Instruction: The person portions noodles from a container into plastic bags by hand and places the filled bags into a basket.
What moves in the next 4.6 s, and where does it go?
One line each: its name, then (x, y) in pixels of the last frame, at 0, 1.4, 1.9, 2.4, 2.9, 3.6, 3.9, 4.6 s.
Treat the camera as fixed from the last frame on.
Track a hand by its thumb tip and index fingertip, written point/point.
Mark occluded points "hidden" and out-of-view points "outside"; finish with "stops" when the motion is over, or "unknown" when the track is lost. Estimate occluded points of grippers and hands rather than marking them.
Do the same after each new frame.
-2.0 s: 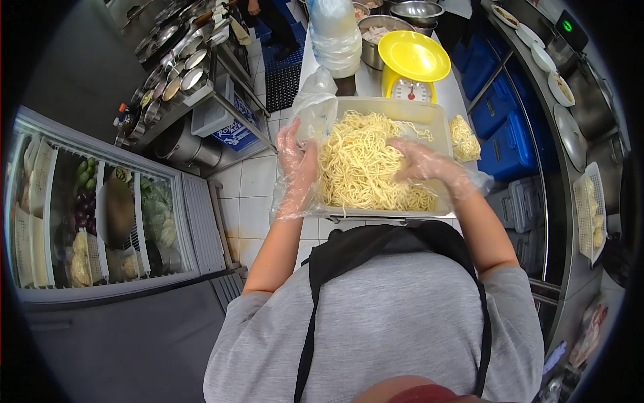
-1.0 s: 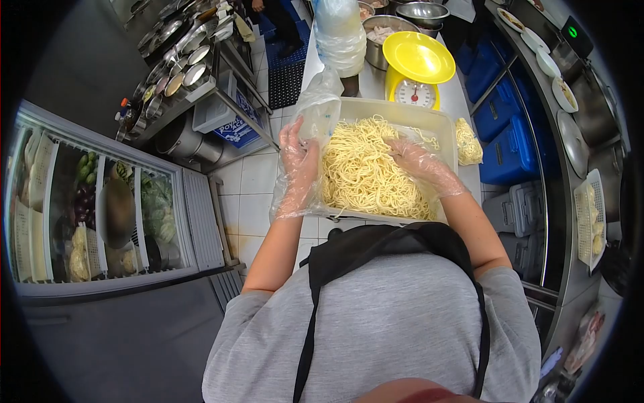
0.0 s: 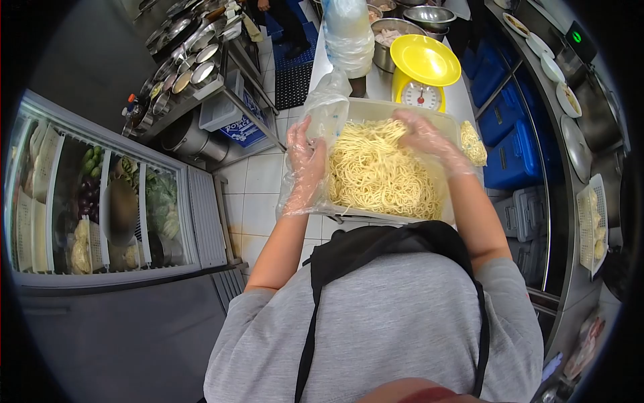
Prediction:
clear plastic bag: (326, 106) (326, 104) (328, 106) (326, 105) (386, 147) (384, 166) (374, 156) (322, 161)
handful of yellow noodles: hidden hidden hidden (407, 171) (431, 107) (388, 167) (377, 147) (341, 144)
left hand: (319, 141)/(308, 117) (320, 139)/(309, 117) (320, 141)/(311, 117) (318, 141)/(310, 118) (370, 158)/(372, 131) (387, 182)/(389, 135) (364, 166)/(361, 119) (307, 172)/(299, 134)
right hand: (404, 139)/(393, 116) (413, 177)/(411, 141) (423, 173)/(415, 140) (416, 194)/(414, 159) (438, 111)/(443, 81) (388, 159)/(385, 152) (393, 158)/(379, 142) (372, 144)/(358, 112)

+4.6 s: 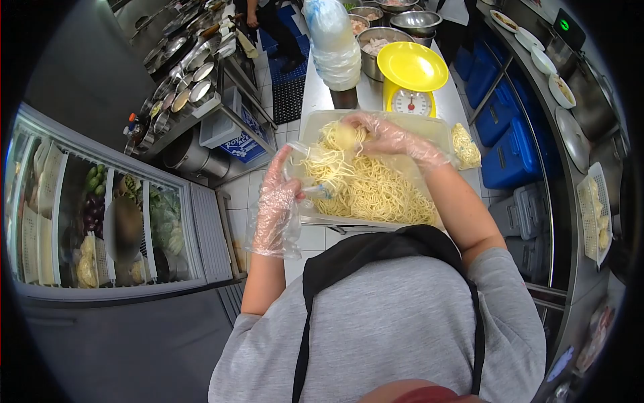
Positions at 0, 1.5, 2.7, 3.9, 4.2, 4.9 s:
clear plastic bag: (314, 173) (306, 168) (313, 167) (304, 165) stops
handful of yellow noodles: (332, 156) (318, 167) (314, 163) (305, 165) stops
left hand: (300, 185)/(291, 149) (292, 171)/(280, 141) (307, 176)/(289, 145) (300, 176)/(279, 150) stops
right hand: (362, 154)/(347, 123) (411, 151)/(396, 138) (375, 151)/(365, 128) (409, 189)/(405, 157) (408, 195)/(403, 171) (397, 210)/(386, 195)

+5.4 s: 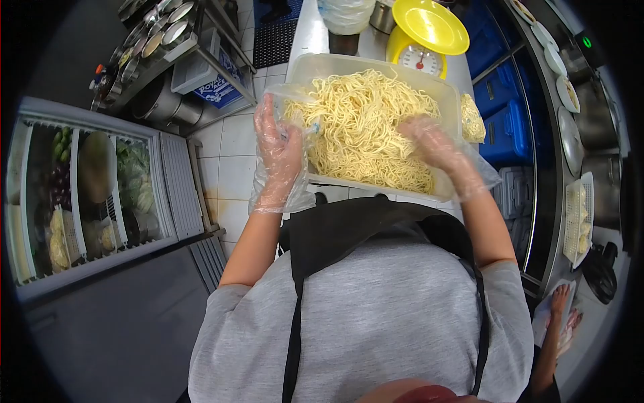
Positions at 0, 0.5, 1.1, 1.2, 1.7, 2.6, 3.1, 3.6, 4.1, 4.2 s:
clear plastic bag: (298, 113) (297, 113) (295, 112) (295, 113) (297, 114) (292, 115) (295, 112) (333, 99) (340, 126) (338, 125)
large clump of yellow noodles: hidden (394, 145) (394, 92) (412, 80) (363, 104) (404, 113) (438, 45) outside (399, 65) (373, 88)
left hand: (289, 127)/(269, 94) (289, 125)/(268, 92) (289, 125)/(267, 93) (288, 126)/(268, 93) (288, 127)/(269, 93) (288, 126)/(266, 93) (290, 126)/(270, 92) (338, 95)/(329, 43) (364, 128)/(367, 88) (359, 128)/(359, 91)
right hand: (409, 153)/(401, 125) (418, 148)/(409, 109) (415, 103)/(406, 73) (431, 98)/(428, 67) (368, 113)/(360, 81) (422, 122)/(407, 85) (453, 32)/(456, 4) unknown

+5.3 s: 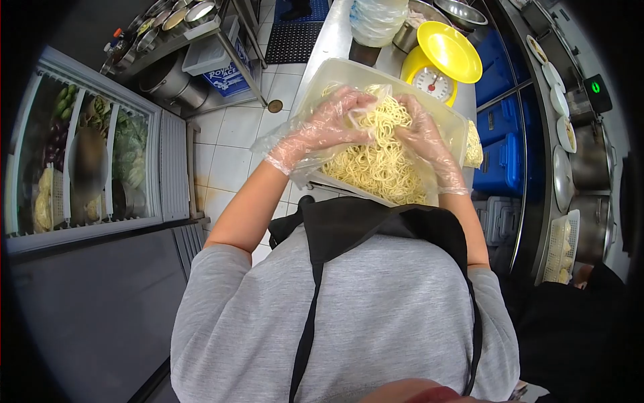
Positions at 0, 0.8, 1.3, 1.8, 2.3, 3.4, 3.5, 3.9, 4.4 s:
clear plastic bag: (360, 123) (356, 79) (348, 131) (340, 127) (337, 130) (391, 128) (382, 122) (374, 118) (352, 116)
large clump of yellow noodles: (382, 121) (388, 65) (376, 124) (373, 116) (359, 121) (398, 118) (390, 114) (374, 115) (350, 110)
left hand: (369, 134)/(376, 100) (365, 55)/(388, 24) (361, 145)/(360, 96) (360, 129)/(367, 109) (343, 120)/(349, 101) (394, 80)/(392, 61) (392, 86)/(389, 67) (355, 100)/(363, 87) (371, 133)/(378, 122)
right hand: (387, 131)/(392, 103) (415, 152)/(431, 111) (395, 135)/(400, 108) (398, 143)/(396, 84) (535, 78)/(530, 46) (405, 93)/(416, 85) (393, 101)/(395, 100) (393, 123)/(400, 90) (458, 95)/(456, 80)

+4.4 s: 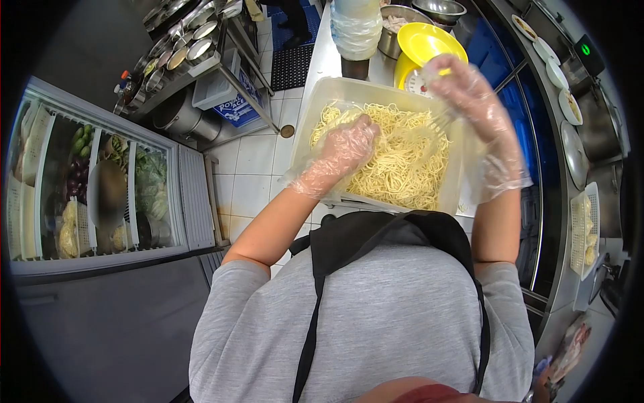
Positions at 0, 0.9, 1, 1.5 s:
clear plastic bag: (347, 129) (353, 108) (353, 114) (359, 116)
large clump of yellow noodles: (344, 123) (353, 110) (354, 115) (361, 116)
left hand: (367, 142)/(373, 130) (345, 131)/(341, 85) (344, 129)/(332, 83) (345, 134)/(345, 88)
right hand: (429, 86)/(428, 73) (368, 114)/(373, 83) (369, 127)/(373, 96) (488, 2)/outside

